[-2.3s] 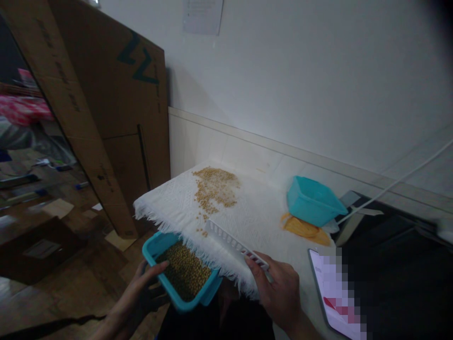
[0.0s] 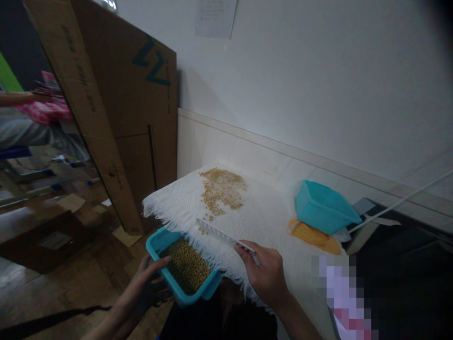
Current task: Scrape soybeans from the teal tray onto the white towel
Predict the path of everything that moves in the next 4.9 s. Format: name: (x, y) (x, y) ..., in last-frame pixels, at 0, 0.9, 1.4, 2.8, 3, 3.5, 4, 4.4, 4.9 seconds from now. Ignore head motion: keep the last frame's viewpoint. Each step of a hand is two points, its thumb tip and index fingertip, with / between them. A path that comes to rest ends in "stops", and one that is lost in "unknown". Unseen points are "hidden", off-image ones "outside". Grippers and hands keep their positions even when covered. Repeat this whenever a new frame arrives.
teal tray of soybeans: (185, 265) (186, 266) (185, 266) (181, 262) (181, 262) (184, 265) (184, 266) (182, 262) (177, 257)
white slotted plastic scraper: (225, 241) (236, 232) (231, 235) (213, 239) (235, 220) (235, 220) (234, 225) (221, 219) (213, 231)
left hand: (173, 255)/(166, 249) (174, 256)/(165, 249) (173, 255)/(165, 250) (169, 252)/(162, 247) (169, 252)/(162, 247) (173, 254)/(162, 249) (171, 253)/(163, 249) (170, 251)/(162, 247) (165, 247)/(157, 243)
right hand: (239, 245)/(233, 246) (247, 238)/(244, 239) (243, 242)/(239, 242) (229, 243)/(224, 243) (245, 227)/(242, 228) (245, 227)/(242, 229) (243, 233)/(241, 235) (234, 225)/(229, 227) (226, 234)/(220, 234)

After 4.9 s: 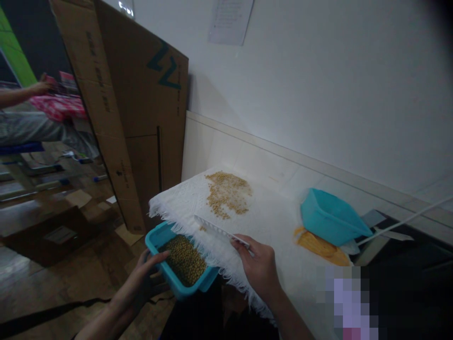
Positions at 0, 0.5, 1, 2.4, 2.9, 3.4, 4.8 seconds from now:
teal tray of soybeans: (182, 260) (186, 263) (191, 269) (190, 270) (191, 270) hidden (189, 268)
white slotted plastic scraper: (221, 236) (226, 249) (245, 226) (245, 243) (244, 246) (241, 245) (239, 236)
left hand: (171, 249)/(163, 244) (174, 253)/(166, 247) (179, 255)/(169, 251) stops
right hand: (235, 239)/(227, 240) (244, 251)/(236, 248) (255, 232)/(251, 231) (259, 251)/(252, 249) (258, 256)/(251, 252) (254, 257)/(248, 252) (251, 242)/(247, 242)

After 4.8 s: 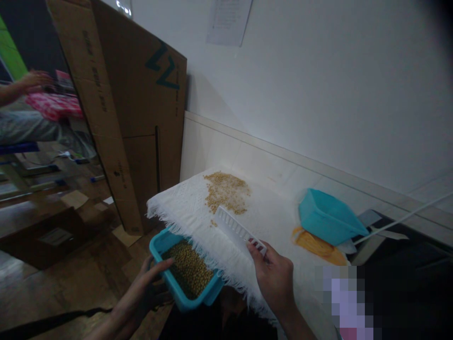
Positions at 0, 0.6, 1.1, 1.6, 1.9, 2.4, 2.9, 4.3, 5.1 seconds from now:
white slotted plastic scraper: (239, 236) (237, 240) (229, 242) (243, 235) (238, 240) (253, 228) (238, 220) (230, 226) (225, 233)
right hand: (250, 242)/(246, 243) (247, 248)/(243, 247) (241, 248)/(236, 246) (253, 240)/(250, 247) (248, 245)/(244, 251) (262, 228)/(261, 235) (247, 223)/(244, 229) (240, 233)/(236, 235) (238, 240)/(233, 239)

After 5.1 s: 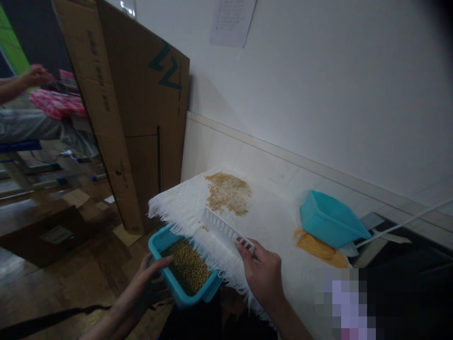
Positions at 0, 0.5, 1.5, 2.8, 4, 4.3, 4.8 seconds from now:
white slotted plastic scraper: (226, 235) (219, 235) (222, 240) (230, 222) (222, 224) (220, 228) (215, 237)
right hand: (239, 242)/(234, 241) (232, 237)/(225, 237) (236, 243)/(230, 242) (241, 229)/(237, 229) (233, 233)/(228, 232) (231, 235)/(226, 234) (229, 241)/(222, 241)

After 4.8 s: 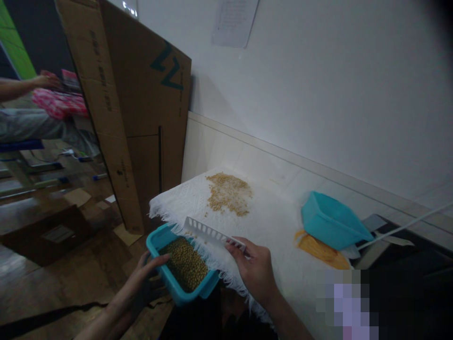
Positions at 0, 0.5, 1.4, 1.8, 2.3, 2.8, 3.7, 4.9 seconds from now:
white slotted plastic scraper: (215, 238) (234, 230) (250, 226) (217, 220) (242, 224) (241, 215) (239, 219) (237, 231)
right hand: (229, 242)/(222, 242) (243, 234)/(238, 244) (255, 228)/(253, 237) (227, 222)/(223, 234) (250, 225)/(247, 232) (249, 217)/(246, 224) (247, 227)/(245, 233) (247, 240)/(244, 245)

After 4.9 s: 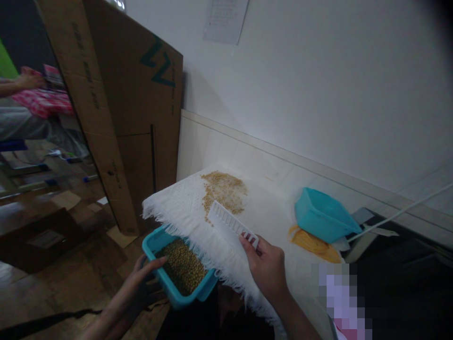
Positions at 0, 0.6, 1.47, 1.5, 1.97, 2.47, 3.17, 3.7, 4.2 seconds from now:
white slotted plastic scraper: (232, 229) (229, 228) (219, 226) (219, 226) (215, 227) (212, 231) (230, 216) (228, 219) (227, 224)
right hand: (243, 237)/(240, 242) (239, 235)/(237, 242) (230, 235)/(225, 236) (230, 235)/(224, 237) (227, 235)/(221, 235) (225, 237)/(217, 238) (237, 223)/(236, 229) (238, 227)/(236, 232) (237, 233)/(234, 236)

